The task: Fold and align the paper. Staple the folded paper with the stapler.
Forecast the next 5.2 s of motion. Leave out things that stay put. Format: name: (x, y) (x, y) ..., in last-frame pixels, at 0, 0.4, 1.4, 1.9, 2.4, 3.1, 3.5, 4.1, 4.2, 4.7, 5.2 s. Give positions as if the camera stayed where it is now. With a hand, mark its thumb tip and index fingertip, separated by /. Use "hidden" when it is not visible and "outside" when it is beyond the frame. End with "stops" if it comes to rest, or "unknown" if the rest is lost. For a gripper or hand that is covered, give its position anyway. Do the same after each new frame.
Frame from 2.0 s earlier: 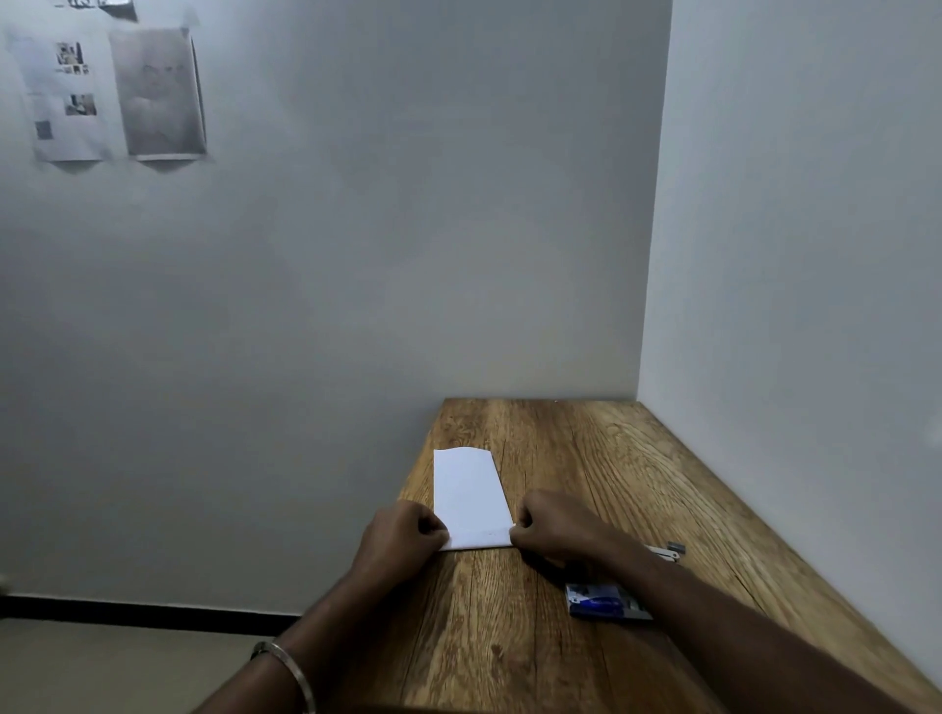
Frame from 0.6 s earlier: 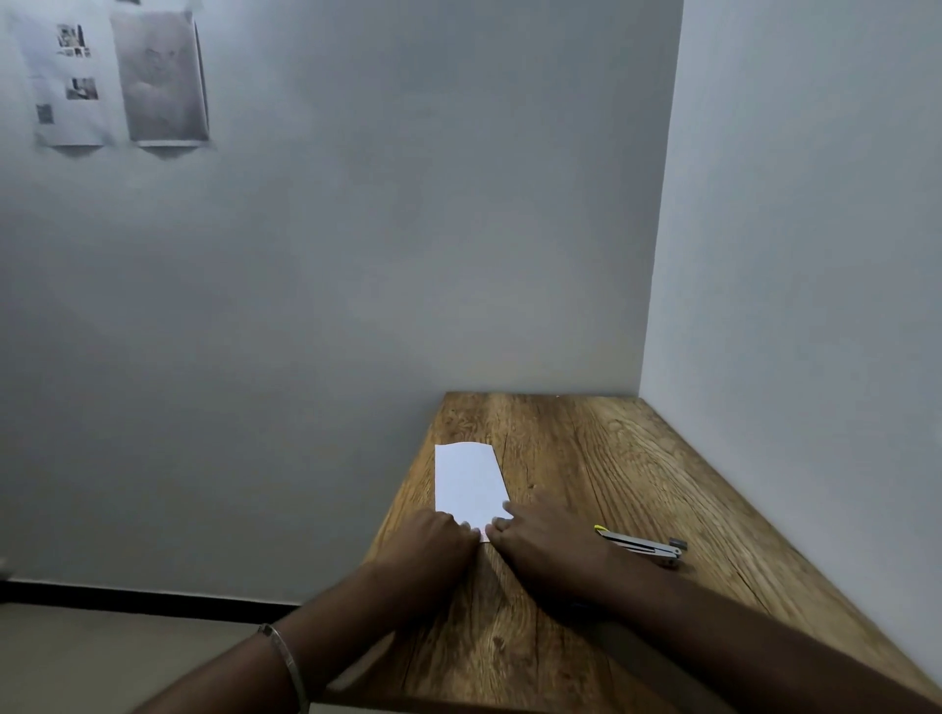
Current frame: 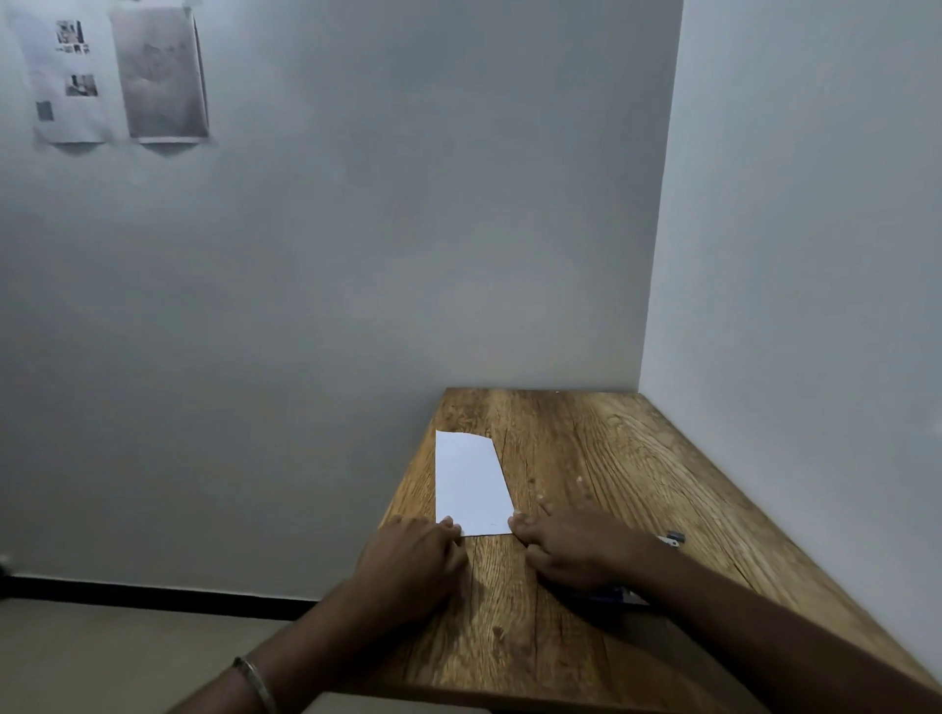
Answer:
white folded paper: (473, 484) (472, 486) (476, 488) (469, 488) (465, 465) (472, 486) (473, 488) (471, 482) (467, 479) (467, 478) (477, 480)
yellow and silver stapler: (665, 542) (665, 542) (665, 542) (665, 542) (665, 542) (665, 542) (624, 546) (590, 482) (579, 498) (560, 519) (559, 522)
left hand: (463, 534)/(463, 521) (460, 531)/(453, 525) (455, 534)/(456, 521) (454, 529)/(450, 520) (452, 499)/(408, 493) (487, 520)/(478, 519) (487, 522)/(479, 518) (492, 510)/(479, 512) (493, 504)/(482, 506) (504, 497)/(492, 494) (512, 504)/(500, 495)
right hand: (525, 544)/(512, 516) (510, 524)/(521, 534) (511, 526)/(516, 507) (513, 514)/(518, 485) (511, 499)/(531, 466) (579, 476)/(576, 463) (609, 539)/(605, 522) (558, 483)/(561, 477) (543, 494)/(544, 485) (536, 471)/(525, 510) (528, 475)/(520, 502)

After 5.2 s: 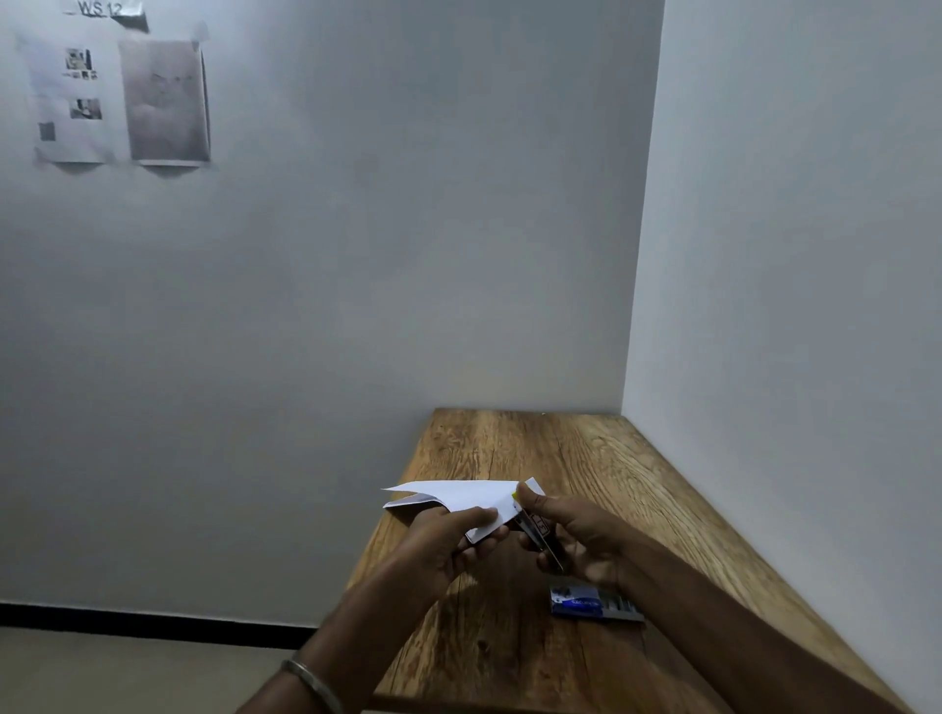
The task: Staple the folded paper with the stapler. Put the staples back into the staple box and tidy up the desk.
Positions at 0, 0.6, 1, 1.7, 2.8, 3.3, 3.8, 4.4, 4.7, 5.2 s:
white folded paper: (464, 498) (470, 498) (472, 499) (462, 498) (462, 505) (473, 498) (457, 517) (455, 517) (456, 496) (457, 452)
yellow and silver stapler: (539, 530) (541, 533) (539, 538) (546, 532) (580, 548) (592, 557) stops
left hand: (497, 520)/(486, 513) (501, 522)/(492, 515) (502, 525)/(492, 521) (493, 521)/(481, 518) (491, 530)/(476, 527) (475, 518)/(461, 507) (450, 552)/(437, 550) (438, 559)/(448, 552) (451, 539)/(449, 541) (459, 492)/(445, 504)
right hand: (513, 493)/(505, 519) (504, 498)/(505, 515) (502, 506)/(505, 523) (528, 492)/(514, 524) (564, 540)/(571, 524) (515, 505)/(512, 494) (487, 546)/(484, 534) (494, 575)/(489, 579) (482, 557)/(500, 565) (466, 508)/(479, 502)

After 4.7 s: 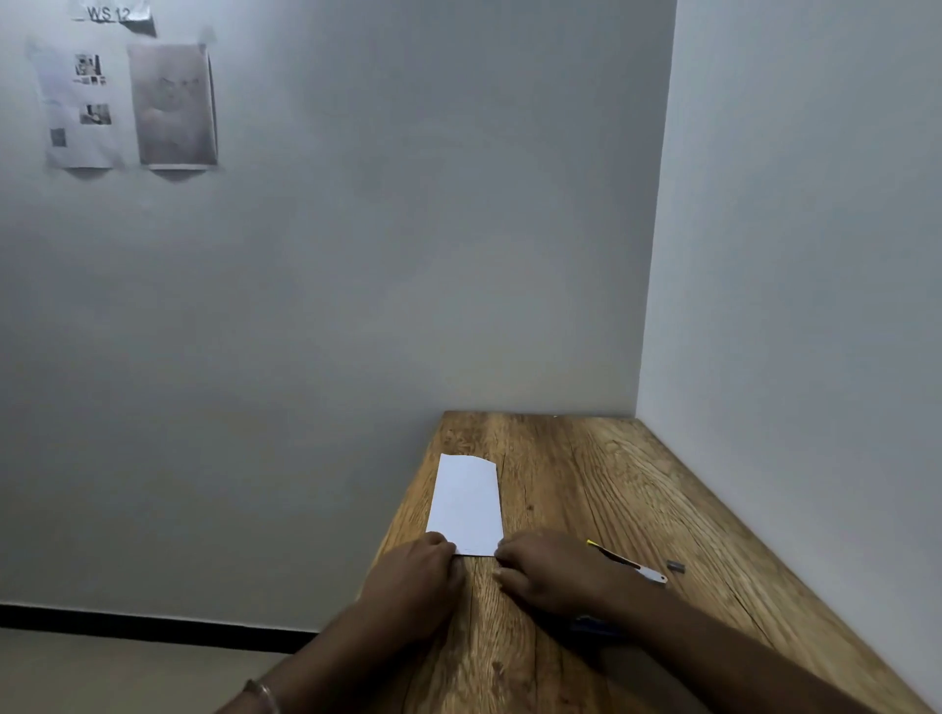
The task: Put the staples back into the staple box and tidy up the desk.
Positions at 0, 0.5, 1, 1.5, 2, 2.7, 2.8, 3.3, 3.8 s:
white folded paper: (467, 505) (467, 458) (460, 435) stops
blue staple box: (596, 626) (596, 626) (596, 626) (596, 626) (596, 626) (596, 626) (596, 626) (617, 620) (617, 619)
left hand: (462, 549)/(460, 551) (469, 499)/(455, 510) (461, 473)/(450, 472) (460, 473)/(445, 451) (473, 499)/(462, 501) (537, 568)/(546, 551) (568, 582)/(566, 553) (601, 629)/(588, 569) (596, 625)/(592, 593)
right hand: (494, 568)/(513, 576) (477, 515)/(490, 509) (470, 481)/(476, 459) (471, 482)/(479, 455) (502, 503)/(513, 509) (573, 551)/(566, 531) (583, 558)/(574, 541) (671, 563)/(668, 531) (675, 567)/(669, 561)

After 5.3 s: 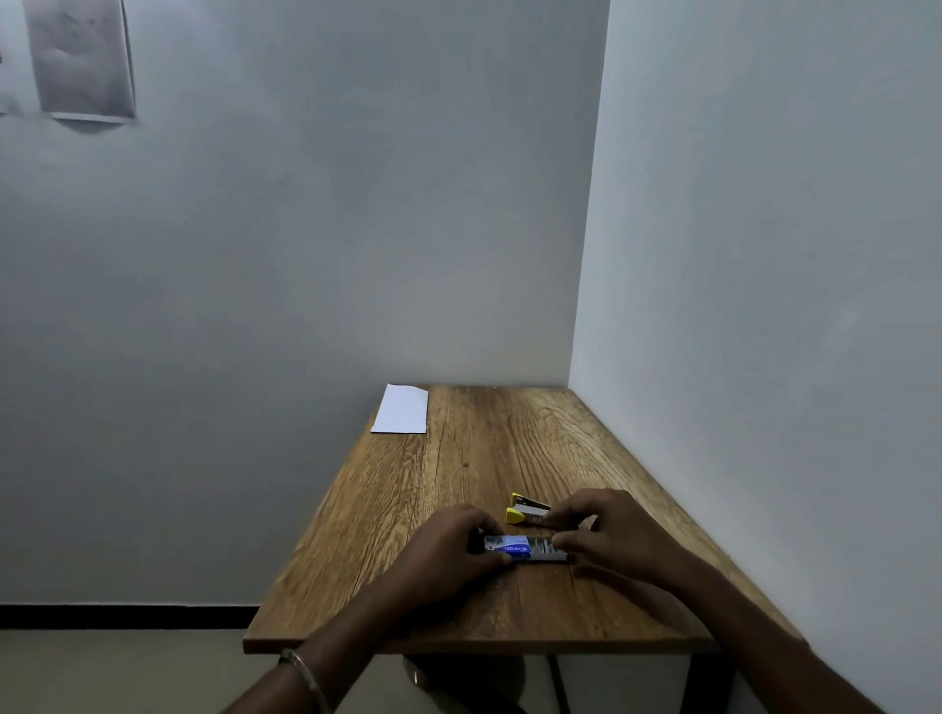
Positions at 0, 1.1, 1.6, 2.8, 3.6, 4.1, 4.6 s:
blue staple box: (524, 548) (509, 546) (508, 546) (521, 530) (543, 505) (537, 509) (529, 484)
left hand: (508, 555)/(503, 533) (509, 552)/(504, 530) (509, 551)/(502, 530) (510, 533)/(514, 508) (525, 517)/(526, 466) (521, 519)/(524, 492) (515, 490)/(520, 475)
right hand: (552, 540)/(543, 520) (534, 556)/(525, 540) (530, 565)/(510, 513) (532, 539)/(528, 521) (557, 522)/(559, 479) (551, 521)/(542, 497) (544, 496)/(534, 478)

